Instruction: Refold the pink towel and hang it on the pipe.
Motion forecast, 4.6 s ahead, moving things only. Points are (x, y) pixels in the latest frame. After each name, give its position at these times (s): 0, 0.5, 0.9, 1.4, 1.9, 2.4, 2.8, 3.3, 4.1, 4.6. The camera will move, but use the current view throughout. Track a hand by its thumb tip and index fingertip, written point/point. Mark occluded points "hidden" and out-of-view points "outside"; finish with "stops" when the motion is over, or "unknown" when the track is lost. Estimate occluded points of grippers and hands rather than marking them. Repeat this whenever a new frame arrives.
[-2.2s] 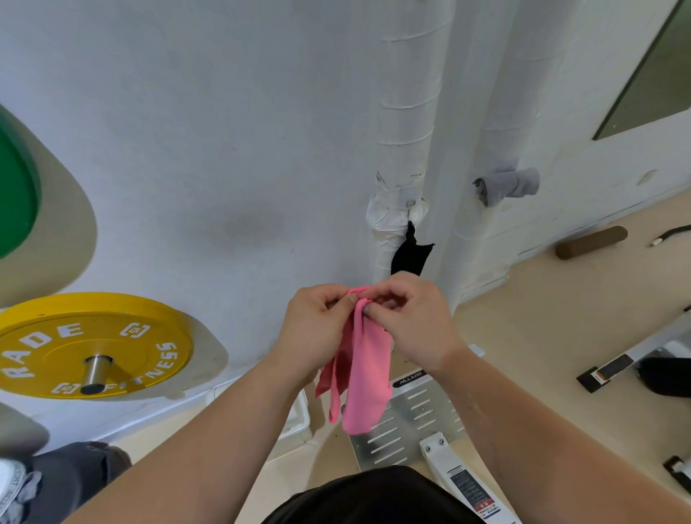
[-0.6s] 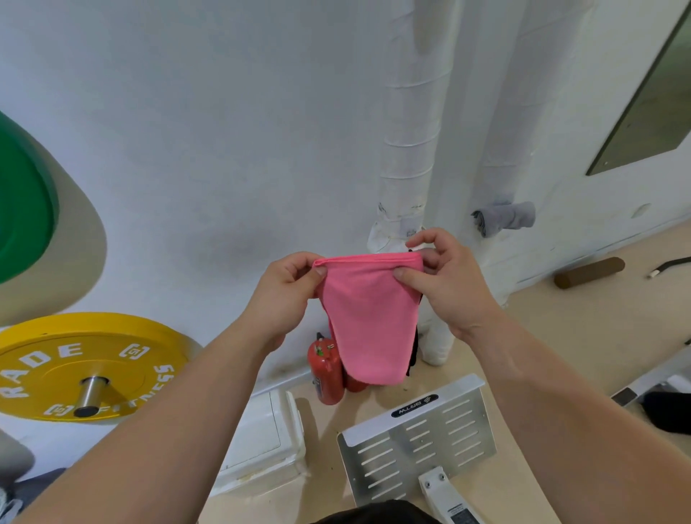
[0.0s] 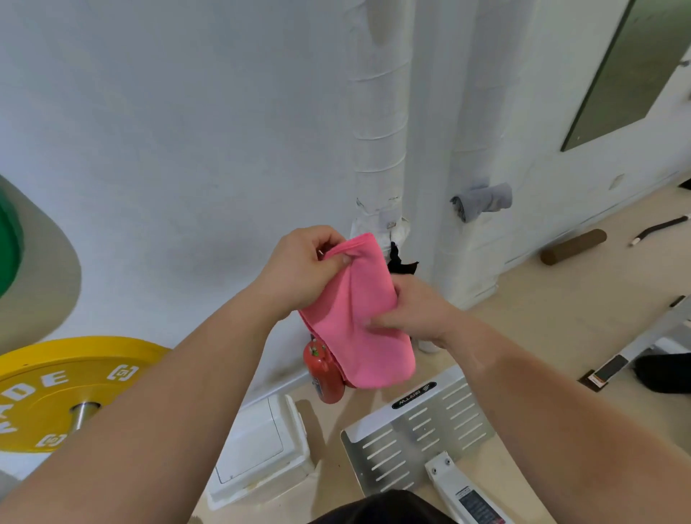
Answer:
pink towel: (356, 313) (334, 321) (348, 342) (357, 337) (343, 309) (354, 294) (370, 283) (430, 275) (336, 183) (338, 64)
left hand: (346, 253)/(348, 258) (265, 275)/(264, 278) (291, 307)/(297, 293) (342, 314)/(357, 297) (331, 302)/(339, 284) (314, 277)/(298, 249) (350, 303)/(345, 252) (402, 273)/(402, 266) (307, 192)/(310, 177) (304, 88)/(308, 52)
right hand: (368, 325)/(367, 300) (405, 341)/(405, 333) (394, 316)/(398, 299) (357, 303)/(366, 285) (340, 317)/(379, 271) (388, 281)/(395, 264) (387, 301)/(393, 244) (452, 274)/(457, 261) (371, 182)/(355, 172) (375, 75)/(372, 48)

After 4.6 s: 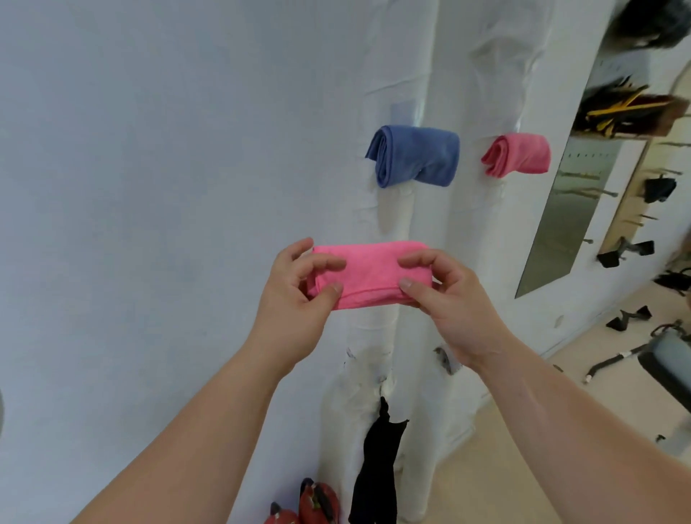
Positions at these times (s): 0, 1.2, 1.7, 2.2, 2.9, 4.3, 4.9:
pink towel: (369, 274) outside outside outside outside outside outside
left hand: (335, 288)/(346, 266) outside outside outside outside outside outside
right hand: (401, 284)/(400, 266) outside outside outside outside outside outside

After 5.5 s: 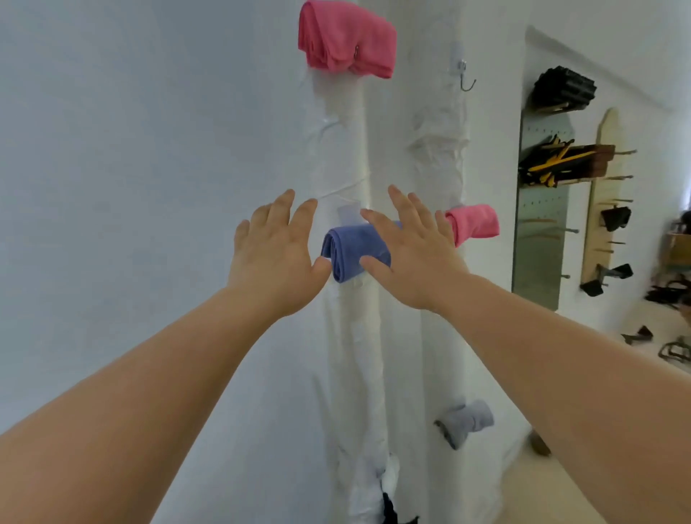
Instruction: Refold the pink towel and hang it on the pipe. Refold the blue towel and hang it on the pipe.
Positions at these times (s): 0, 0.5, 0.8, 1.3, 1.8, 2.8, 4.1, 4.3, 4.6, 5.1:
left hand: (321, 253)/(306, 195) (566, 490)/(539, 412) outside unknown
right hand: (364, 254)/(366, 204) outside/(635, 463) outside unknown

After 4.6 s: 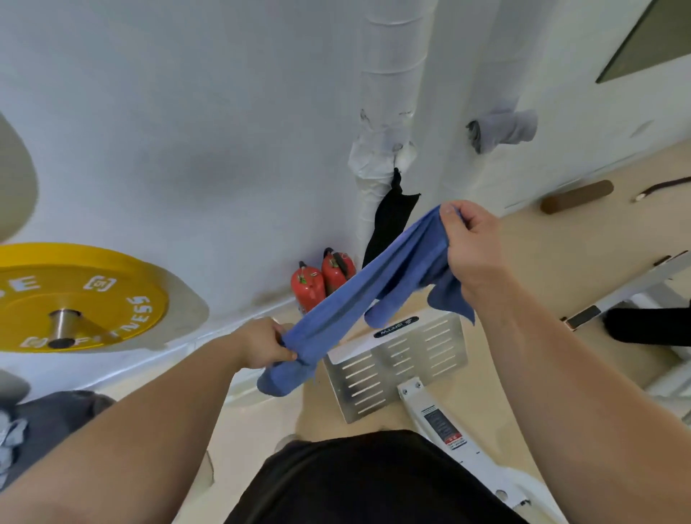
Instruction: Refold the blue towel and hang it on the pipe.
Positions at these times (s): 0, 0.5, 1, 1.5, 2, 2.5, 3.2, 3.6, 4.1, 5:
blue towel: (373, 290) (344, 326) (353, 308) (351, 295) (358, 307) (334, 316) (355, 315) (337, 309) (311, 270) (339, 270)
left hand: (297, 354)/(286, 358) (315, 289)/(323, 285) (339, 256)/(349, 263) (309, 251)/(317, 252) (351, 274)/(349, 239) (345, 271)/(350, 262) (361, 261)/(370, 263) (336, 240)/(344, 242) (255, 190)/(263, 195) (232, 206)/(236, 206)
right hand: (446, 204)/(434, 220) (380, 266)/(374, 277) (368, 275)/(366, 271) (395, 270)/(384, 260) (378, 272)/(362, 252) (353, 277)/(356, 283) (357, 269)/(377, 283) (353, 274)/(371, 281) (374, 291)/(384, 292) (400, 251)/(407, 264)

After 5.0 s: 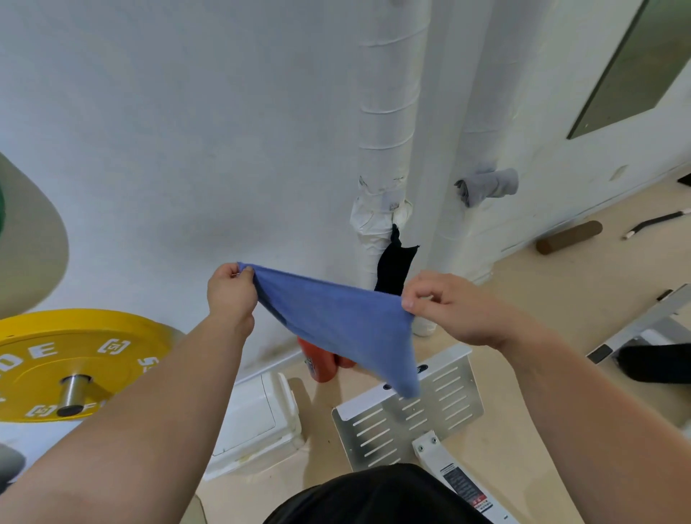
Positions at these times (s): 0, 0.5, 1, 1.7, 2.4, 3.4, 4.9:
blue towel: (345, 321) (358, 318) (354, 323) (363, 342) (346, 320) (382, 315) (361, 308)
left hand: (247, 269)/(251, 269) (265, 271)/(270, 278) (288, 272)/(293, 274) (354, 286)/(361, 285) (318, 274)/(326, 271) (366, 262)/(373, 265) (351, 284)/(352, 281)
right hand: (404, 304)/(412, 316) (434, 283)/(446, 286) (430, 287)/(416, 283) (361, 291)/(361, 285) (395, 296)/(401, 294) (381, 303)/(385, 288) (384, 287)/(372, 266)

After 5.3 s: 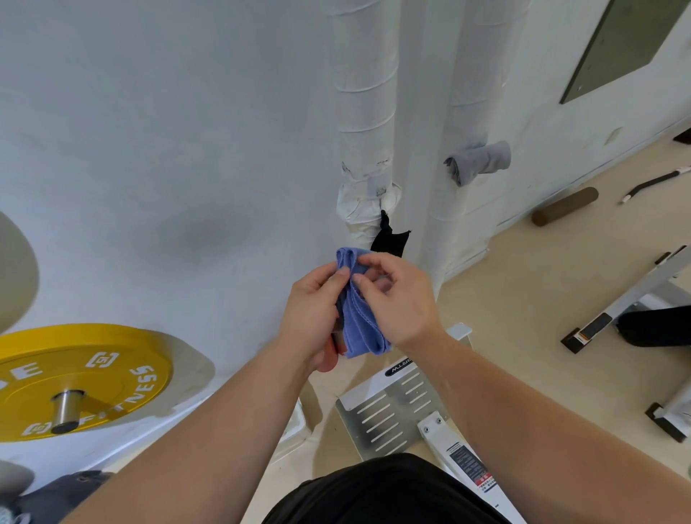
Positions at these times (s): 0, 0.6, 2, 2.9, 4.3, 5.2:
blue towel: (358, 305) (361, 307) (408, 261) (406, 288) (313, 243) (587, 16)
left hand: (348, 274)/(362, 267) (347, 298)/(349, 278) (377, 316)/(380, 249) (383, 301)/(376, 302) (314, 231)/(313, 215) (560, 39)/outside
right hand: (359, 276)/(356, 260) (360, 276)/(380, 277) (445, 299)/(447, 275) (435, 303)/(430, 285) (328, 231)/(328, 234) outside

